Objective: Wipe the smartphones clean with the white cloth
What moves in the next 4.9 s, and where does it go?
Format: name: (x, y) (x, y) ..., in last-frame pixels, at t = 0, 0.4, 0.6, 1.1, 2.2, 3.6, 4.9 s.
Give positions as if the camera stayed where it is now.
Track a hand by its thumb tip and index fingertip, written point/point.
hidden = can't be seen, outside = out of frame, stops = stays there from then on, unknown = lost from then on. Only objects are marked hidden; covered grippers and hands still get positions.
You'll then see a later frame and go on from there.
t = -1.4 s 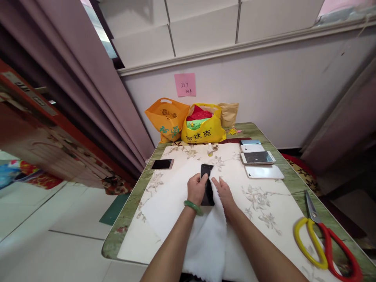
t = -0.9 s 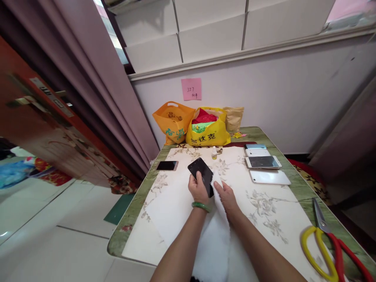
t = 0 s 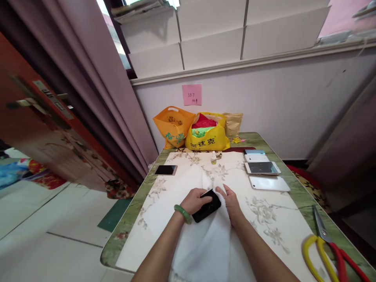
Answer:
white smartphone with black screen: (207, 206) (213, 194) (207, 192) (206, 195) (213, 197) (199, 177) (211, 205)
white cloth: (210, 239) (214, 237) (215, 235) (212, 237) (214, 242) (217, 238) (212, 246)
left hand: (213, 200)/(210, 204) (214, 187)/(214, 192) (205, 185)/(207, 187) (203, 188)/(205, 190) (215, 189)/(215, 196) (194, 177)/(198, 177) (213, 196)/(212, 200)
right hand: (218, 187)/(216, 186) (226, 182)/(220, 184) (231, 183)/(220, 187) (223, 187)/(214, 184) (222, 185)/(220, 189) (211, 192)/(210, 191) (223, 184)/(222, 189)

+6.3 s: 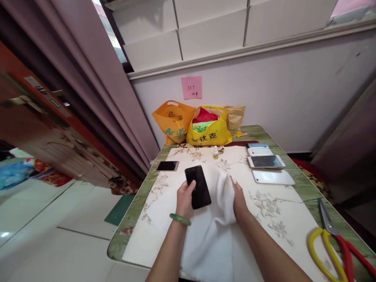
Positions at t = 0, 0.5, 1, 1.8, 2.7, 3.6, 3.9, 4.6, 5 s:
white smartphone with black screen: (198, 187) (203, 195) (204, 198) (214, 197) (213, 188) (207, 184) (202, 181) (199, 182) (199, 183)
white cloth: (213, 226) (212, 228) (212, 232) (217, 234) (213, 228) (209, 224) (208, 224) (203, 223) (203, 221)
left hand: (197, 181)/(197, 179) (201, 185)/(202, 188) (205, 187)/(207, 185) (211, 184)/(212, 194) (210, 180)/(211, 188) (205, 181)/(207, 182) (203, 195)/(192, 177) (196, 196)/(188, 184) (197, 197)/(188, 185)
right hand: (229, 178)/(223, 179) (225, 181)/(221, 176) (218, 186)/(217, 175) (218, 184)/(216, 187) (217, 189)/(216, 188) (227, 182)/(226, 180) (227, 184)/(229, 181) (205, 182)/(201, 179) (203, 180)/(200, 177)

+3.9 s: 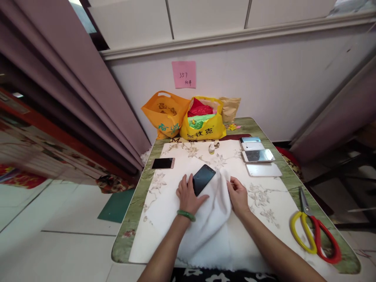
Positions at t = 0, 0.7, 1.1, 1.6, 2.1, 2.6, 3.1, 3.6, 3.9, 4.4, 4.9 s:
left hand: (204, 192)/(192, 175) (196, 193)/(187, 183) (197, 194)/(188, 184) (197, 195)/(188, 184) (197, 194)/(186, 181) (189, 190)/(192, 193) (199, 195)/(185, 181) (198, 197)/(188, 182) stops
right hand: (227, 181)/(227, 178) (204, 179)/(200, 176) (202, 178)/(199, 175) (202, 177)/(199, 173) (204, 186)/(199, 183) (225, 174)/(224, 172) (216, 172)/(214, 168) (209, 177)/(206, 172) (202, 184)/(196, 178) (207, 178)/(204, 172) (209, 180)/(207, 173)

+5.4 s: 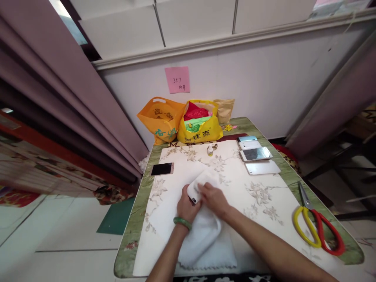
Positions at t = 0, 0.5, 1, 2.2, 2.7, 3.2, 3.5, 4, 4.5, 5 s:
white cloth: (207, 227) (208, 227) (211, 219) (210, 222) (212, 219) (216, 213) (208, 221) (206, 228) (207, 227) (204, 222)
right hand: (206, 191)/(201, 184) (198, 188)/(193, 183) (213, 184)/(209, 178) (218, 195)/(218, 195) (230, 188)/(229, 193) (238, 185)/(236, 180) (212, 188)/(209, 186) (192, 192)/(190, 190) (195, 191)/(194, 191) (196, 180)/(195, 180)

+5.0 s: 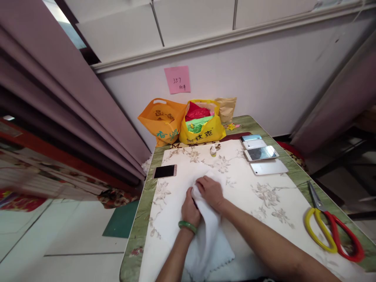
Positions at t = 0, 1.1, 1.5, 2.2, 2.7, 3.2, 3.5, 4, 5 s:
white smartphone with black screen: hidden (202, 189) (203, 189) (202, 189) (202, 189) (202, 189) (202, 188) (202, 189) (216, 194)
white cloth: (209, 226) (210, 218) (211, 219) (209, 229) (211, 228) (211, 229) (212, 223) (213, 225) (231, 234)
left hand: (201, 200)/(193, 187) (205, 200)/(195, 188) (205, 201)/(195, 188) (202, 203)/(195, 187) (206, 202)/(194, 188) (205, 202)/(195, 188) (205, 201)/(195, 188) (206, 203)/(195, 188) (214, 206)/(204, 191)
right hand: (200, 182)/(199, 182) (215, 176)/(213, 177) (219, 179)/(217, 181) (197, 192)/(197, 191) (210, 193)/(209, 194) (207, 197)/(204, 197) (228, 183)/(221, 178) (223, 236)/(223, 236) (243, 194)/(245, 199)

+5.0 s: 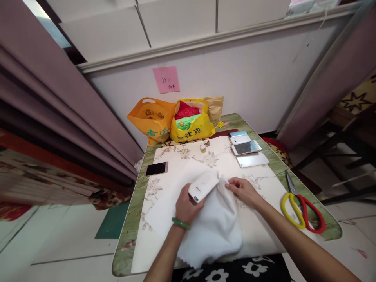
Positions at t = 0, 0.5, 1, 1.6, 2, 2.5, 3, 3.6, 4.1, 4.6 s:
white smartphone with black screen: (203, 186) (202, 189) (201, 195) (200, 193) (199, 189) (200, 190) (201, 190) (203, 191) (197, 195) (194, 193)
white cloth: (216, 221) (221, 218) (214, 226) (208, 229) (205, 224) (204, 218) (203, 222) (210, 215) (211, 226) (210, 224)
left hand: (201, 198)/(193, 184) (201, 199)/(192, 188) (204, 204)/(194, 192) (201, 204)/(193, 192) (193, 200)/(192, 191) (195, 200)/(193, 191) (189, 198)/(191, 191) (202, 203)/(193, 193) (199, 204)/(186, 191) (178, 182)/(189, 178)
right hand: (227, 185)/(229, 190) (241, 185)/(244, 188) (221, 180)/(218, 177) (203, 199)/(197, 186) (203, 193)/(198, 181) (201, 191)/(197, 178) (199, 195)/(194, 184) (228, 195)/(222, 188) (242, 202)/(239, 202) (236, 193)/(239, 198)

